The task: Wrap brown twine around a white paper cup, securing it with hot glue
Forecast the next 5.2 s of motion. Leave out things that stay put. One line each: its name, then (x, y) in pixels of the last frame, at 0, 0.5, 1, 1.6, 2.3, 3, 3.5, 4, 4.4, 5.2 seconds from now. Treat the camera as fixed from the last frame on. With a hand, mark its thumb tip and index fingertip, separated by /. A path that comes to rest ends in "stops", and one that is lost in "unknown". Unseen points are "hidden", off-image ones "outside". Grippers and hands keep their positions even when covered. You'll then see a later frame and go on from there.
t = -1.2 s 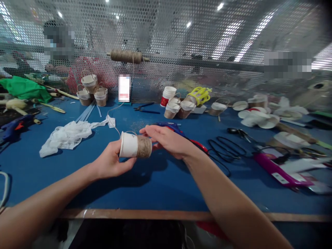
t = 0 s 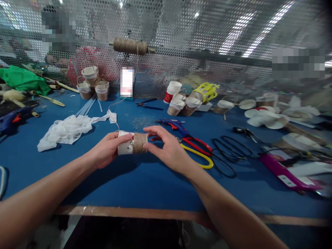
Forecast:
white paper cup wrapped in twine: (133, 143) (134, 141) (134, 137) (133, 134) (132, 134) (132, 133) (132, 134) (131, 133) (131, 133) (134, 133)
blue hot glue gun: (174, 126) (172, 125) (175, 119) (169, 134) (169, 135) (168, 137) (168, 138) (171, 139) (170, 139) (173, 136)
left hand: (135, 134)/(137, 138) (135, 136)/(140, 138) (135, 146)/(137, 144) (133, 141)/(133, 142) (133, 141)/(134, 141) (133, 138)/(138, 134) (131, 131)/(138, 130) (129, 128)/(136, 129) (129, 128)/(137, 130) (134, 139)/(139, 137)
right hand: (146, 140)/(146, 130) (172, 120)/(173, 119) (164, 130)/(165, 131) (160, 141)/(166, 148) (162, 143)/(160, 142) (165, 145)/(156, 143) (163, 145)/(159, 146) (167, 148)/(157, 146) (170, 149)/(157, 147) (176, 146)/(161, 144)

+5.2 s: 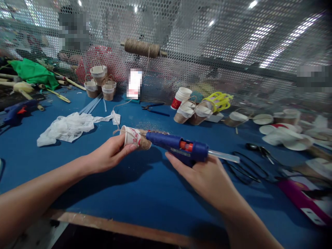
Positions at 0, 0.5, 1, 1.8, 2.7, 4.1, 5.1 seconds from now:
blue hot glue gun: (180, 147) (177, 150) (179, 150) (184, 146) (186, 148) (186, 145) (174, 133)
left hand: (135, 145)/(141, 143) (135, 137)/(143, 135) (134, 138)/(142, 134) (133, 147)/(134, 148) (133, 146)/(132, 149) (132, 142)/(136, 144) (135, 146)/(136, 150)
right hand: (181, 158)/(165, 153) (178, 158)/(161, 156) (185, 160)/(163, 157) (184, 157)/(165, 151) (180, 153)/(173, 159) (172, 155)/(187, 170) (171, 128)/(173, 130)

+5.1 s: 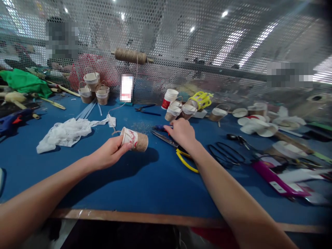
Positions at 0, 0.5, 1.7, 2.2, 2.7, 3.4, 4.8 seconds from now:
white paper cup wrapped in twine: (135, 140) (143, 159) (140, 160) (143, 159) (144, 157) (142, 157) (131, 136)
blue hot glue gun: (165, 130) (171, 132) stops
brown twine strand: (115, 131) (124, 133) (139, 123) (139, 125) (137, 129) (134, 133) (125, 118)
left hand: (131, 144)/(133, 148) (139, 158)/(136, 166) (139, 149)/(141, 158) (139, 156)/(144, 161) (138, 159)/(137, 165) (137, 157)/(138, 163) (132, 147)/(133, 135)
right hand: (163, 126)/(164, 128) (130, 138)/(131, 140) (148, 132)/(151, 134) (147, 134)/(149, 138) (145, 138)/(146, 141) (141, 139)/(142, 143) (136, 142)/(141, 131)

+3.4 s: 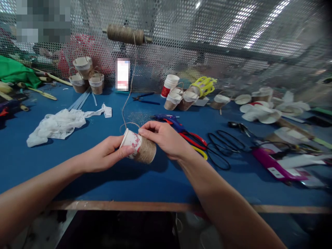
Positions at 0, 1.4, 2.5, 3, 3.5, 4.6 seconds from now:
white paper cup wrapped in twine: (139, 147) (127, 126) (126, 129) (121, 133) (123, 132) (127, 133)
brown twine strand: (130, 123) (121, 106) stops
left hand: (133, 148)/(135, 154) (128, 137)/(129, 125) (125, 131)/(129, 128) (123, 121)/(123, 129) (124, 128)/(125, 127) (126, 139)/(130, 133)
right hand: (138, 129)/(139, 133) (133, 132)/(138, 120) (134, 142)/(134, 124) (132, 145)/(128, 131) (129, 143)/(132, 127) (158, 112)/(160, 106)

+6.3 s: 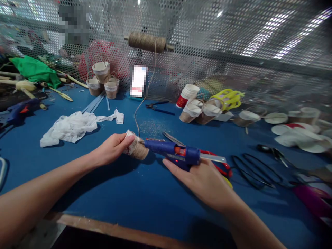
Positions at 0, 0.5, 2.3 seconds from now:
blue hot glue gun: (175, 151) (174, 154) (190, 152)
left hand: (136, 136)/(138, 147) (136, 139)/(138, 149) (135, 145)/(138, 151)
right hand: (167, 159)/(165, 162) (166, 160)/(165, 163) (193, 166)/(171, 162)

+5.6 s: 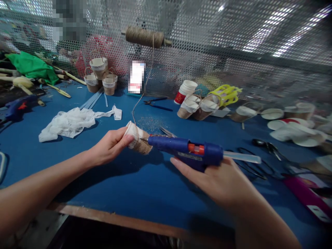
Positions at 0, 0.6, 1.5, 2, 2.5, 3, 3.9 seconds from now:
white paper cup wrapped in twine: (139, 139) (139, 138) (149, 160) (145, 156) (143, 159) (145, 159) (147, 160)
blue hot glue gun: (189, 149) (197, 116) (187, 132) stops
brown twine strand: (133, 113) (133, 113) (134, 124) (154, 115) (155, 115) (153, 117) (146, 125)
left hand: (133, 135)/(137, 142) (132, 136)/(134, 143) (142, 165)/(143, 170) (142, 144)/(141, 156) (142, 143)/(137, 158) (140, 148)/(137, 161) (138, 155)/(131, 168)
right hand: (181, 159)/(173, 160) (190, 123)/(193, 130) (146, 128)/(133, 136) (156, 128)/(154, 127) (156, 127)/(154, 129) (152, 128)/(151, 131) (145, 136)/(144, 139)

